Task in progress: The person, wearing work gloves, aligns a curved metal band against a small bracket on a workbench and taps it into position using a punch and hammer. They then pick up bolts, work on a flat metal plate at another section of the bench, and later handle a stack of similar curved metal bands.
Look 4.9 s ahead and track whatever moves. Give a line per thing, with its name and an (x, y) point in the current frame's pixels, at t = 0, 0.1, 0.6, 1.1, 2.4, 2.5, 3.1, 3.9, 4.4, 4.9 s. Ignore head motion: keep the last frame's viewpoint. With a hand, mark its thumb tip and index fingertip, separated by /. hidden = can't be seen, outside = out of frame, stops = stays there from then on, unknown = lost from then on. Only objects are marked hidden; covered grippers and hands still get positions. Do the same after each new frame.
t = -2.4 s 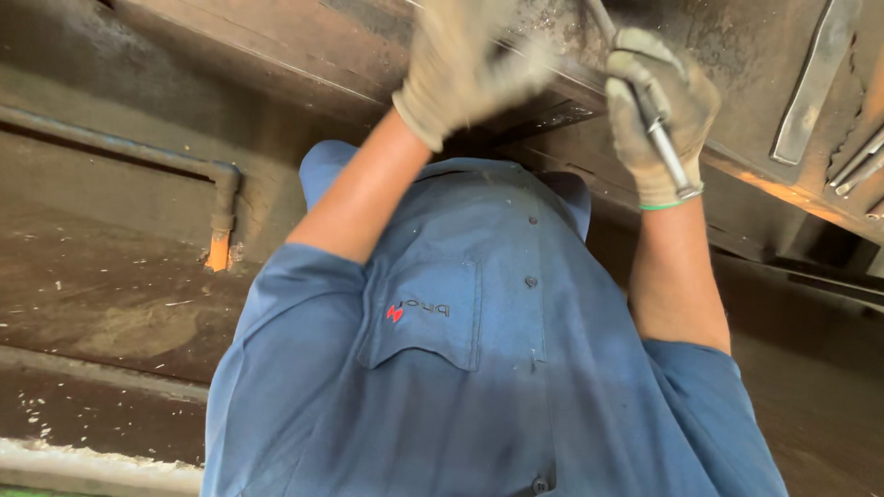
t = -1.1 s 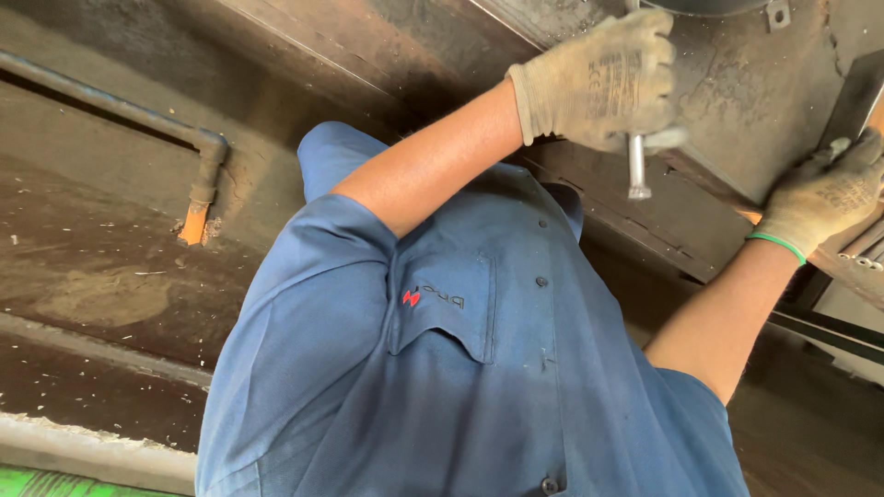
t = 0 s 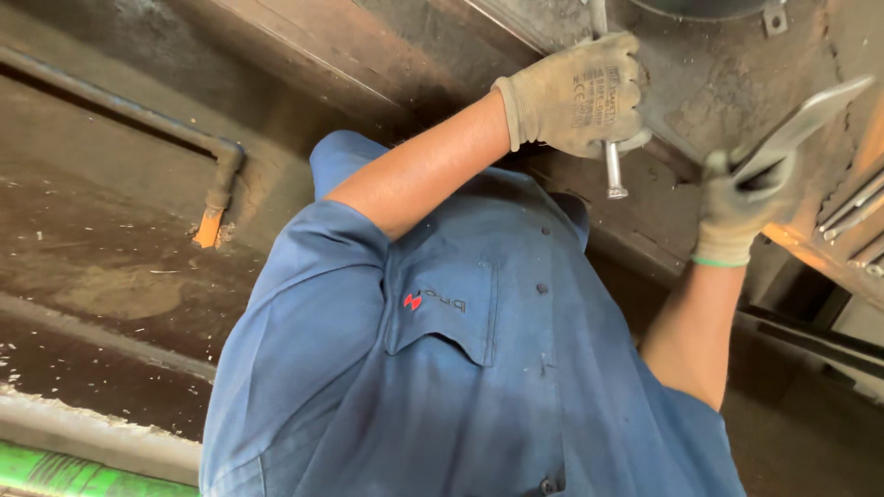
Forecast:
steel chisel with mushroomed head: (605, 80) (619, 82) (630, 72) (638, 68) (627, 54) (611, 45) (601, 79) (612, 58) (578, 79) (614, 95)
flat steel bar: (801, 128) (818, 122) (809, 129) (837, 356) (791, 312) (643, 132) (738, 125) (819, 339) (751, 124) (769, 125)
left hand: (611, 137)/(599, 123) (620, 141)/(605, 128) (635, 125)/(643, 114) (643, 129)/(636, 112) (639, 108)/(639, 98) (627, 108)/(622, 92) (609, 140)/(610, 130) (629, 102)/(610, 97) (602, 141)/(585, 130) (629, 152)/(604, 139)
right hand: (718, 164)/(737, 165) (730, 157)/(756, 154) (724, 150)/(753, 156) (739, 196)/(771, 205) (696, 167)/(741, 178) (660, 164)/(693, 169) (681, 158)/(699, 154) (681, 183)/(716, 183) (695, 157)/(714, 163) (695, 157)/(715, 165)

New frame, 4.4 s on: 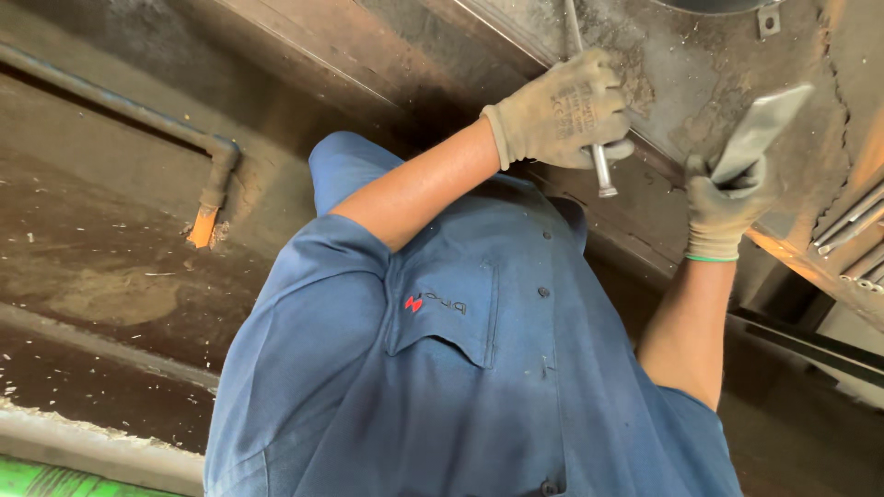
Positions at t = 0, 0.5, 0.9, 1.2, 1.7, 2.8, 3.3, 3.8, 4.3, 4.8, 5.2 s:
steel chisel with mushroomed head: (586, 86) (622, 103) (641, 83) (653, 79) (759, 42) (675, 33) (670, 67) (701, 18) (680, 38) (661, 57) (691, 74)
flat steel bar: (757, 134) (774, 135) (776, 134) (850, 250) (839, 136) (723, 137) (755, 134) (763, 142) (749, 78) (773, 124) (759, 130)
left hand: (608, 149)/(592, 137) (636, 161)/(612, 147) (654, 142)/(645, 129) (688, 113)/(660, 103) (723, 80)/(719, 59) (672, 92)/(688, 74) (677, 118)/(681, 104) (735, 51)/(713, 35) unknown
right hand: (698, 164)/(718, 171) (699, 164)/(718, 173) (696, 159)/(722, 163) (784, 201)/(814, 201) (769, 158)/(795, 157) (699, 183)/(721, 185) (696, 165)/(715, 165) (702, 172)/(722, 179) (706, 147)/(728, 137) (714, 158)/(731, 160) (703, 146)/(720, 159)

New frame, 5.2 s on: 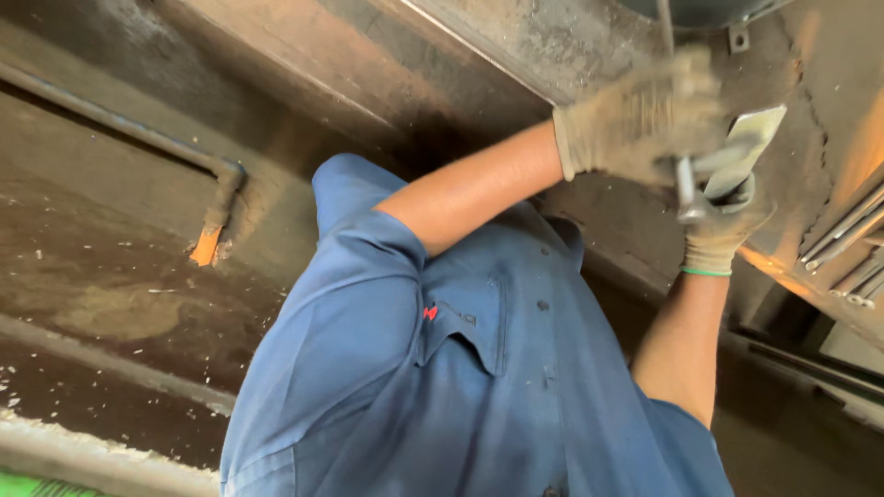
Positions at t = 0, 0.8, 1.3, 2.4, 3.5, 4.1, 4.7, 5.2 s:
steel chisel with mushroomed head: (675, 99) (687, 27) outside (591, 87) (642, 158) (651, 157) (719, 59) (718, 53)
flat steel bar: (743, 152) (760, 152) (757, 62) (781, 130) (776, 156) stops
curved metal band with small brackets: (704, 12) (704, 12) (704, 12) (704, 12) (704, 12) (791, 26) outside outside
left hand: (692, 164)/(693, 144) (714, 64)/(724, 34) (712, 7)/(708, 3) (631, 145)/(600, 137) unknown
right hand: (692, 166)/(708, 179) (710, 175)/(730, 180) (704, 133)/(732, 123) (723, 164)/(745, 162) (652, 203)/(640, 195) (691, 190)/(662, 204) (782, 70)/(732, 100) (787, 60)/(737, 97)

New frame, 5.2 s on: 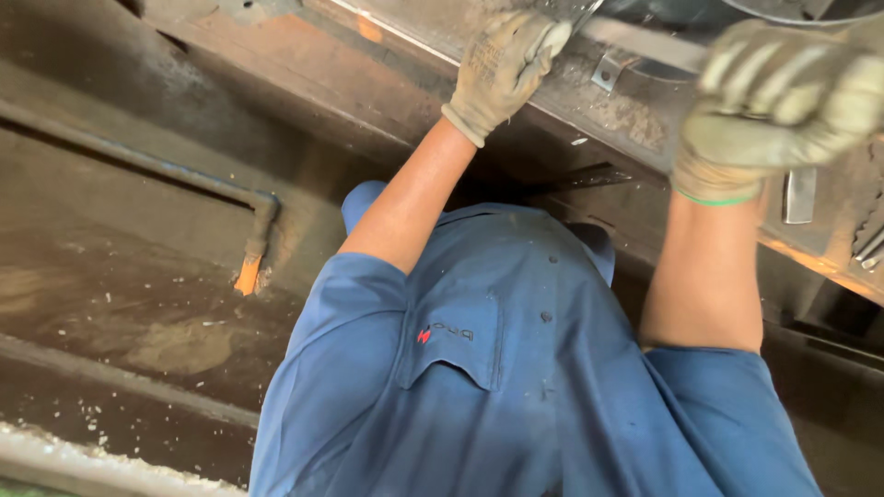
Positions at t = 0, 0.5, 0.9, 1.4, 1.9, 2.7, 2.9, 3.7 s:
steel chisel with mushroomed head: (739, 66) (763, 15) (720, 35) outside (771, 1) (682, 4) outside outside
curved metal band with small brackets: (718, 30) (698, 45) (791, 32) (691, 40) (694, 45) (787, 25) (759, 39) (740, 28)
right hand: (813, 71)/(763, 107) (880, 34)/(794, 64) outside/(769, 51) outside/(816, 32) outside/(836, 58) outside/(766, 5) outside outside/(837, 21)

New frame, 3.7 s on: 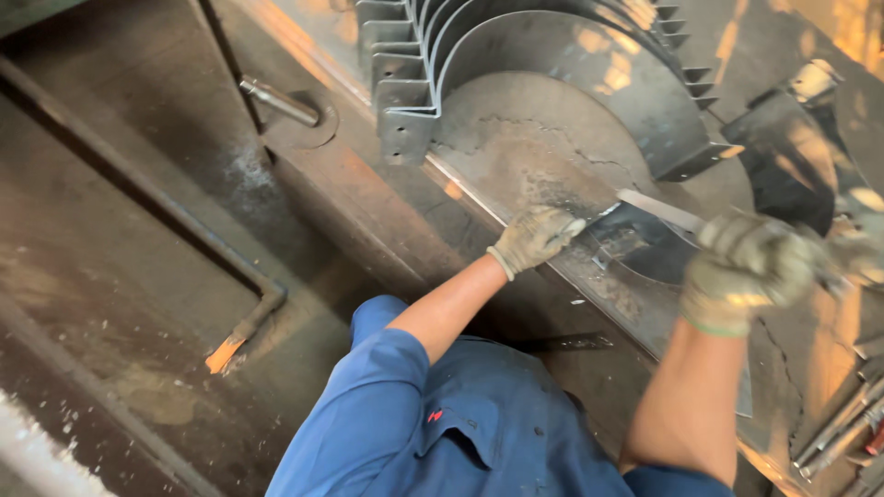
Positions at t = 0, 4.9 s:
steel chisel with mushroomed head: (725, 237) (725, 324)
curved metal band with small brackets: (691, 260) (613, 239)
left hand: (568, 237)/(572, 223) (573, 217)/(573, 182)
right hand: (775, 239)/(745, 265) (733, 310)/(715, 325)

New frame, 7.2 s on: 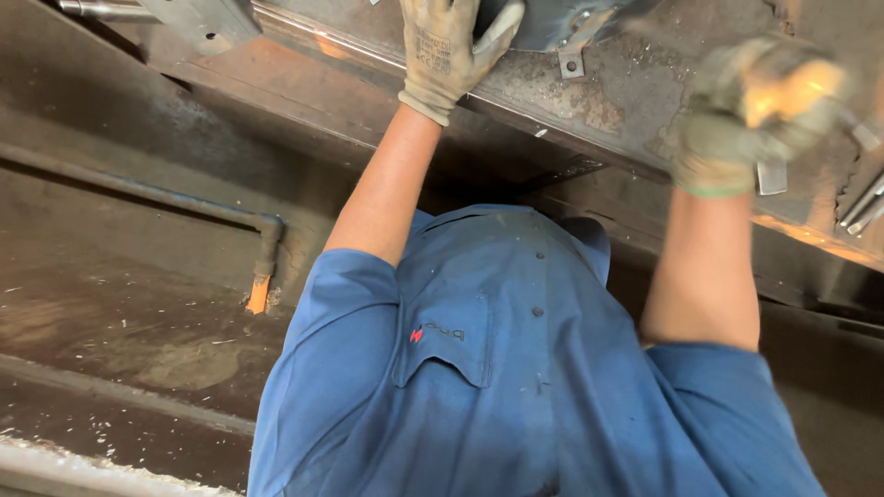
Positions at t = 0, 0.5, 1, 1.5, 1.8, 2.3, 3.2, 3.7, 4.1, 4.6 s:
steel chisel with mushroomed head: (773, 80) (753, 92) (763, 75) (713, 51) (653, 74) (666, 72) (679, 34) (690, 13) (649, 39) (612, 57)
right hand: (782, 115)/(758, 93) (760, 82)/(744, 90) (752, 60)/(745, 72) (780, 40)/(753, 73) (712, 79)/(708, 90) (653, 78)/(654, 93) (655, 29)/(663, 69) (693, 5)/(689, 55) (641, 25)/(648, 72) (600, 47)/(614, 69)

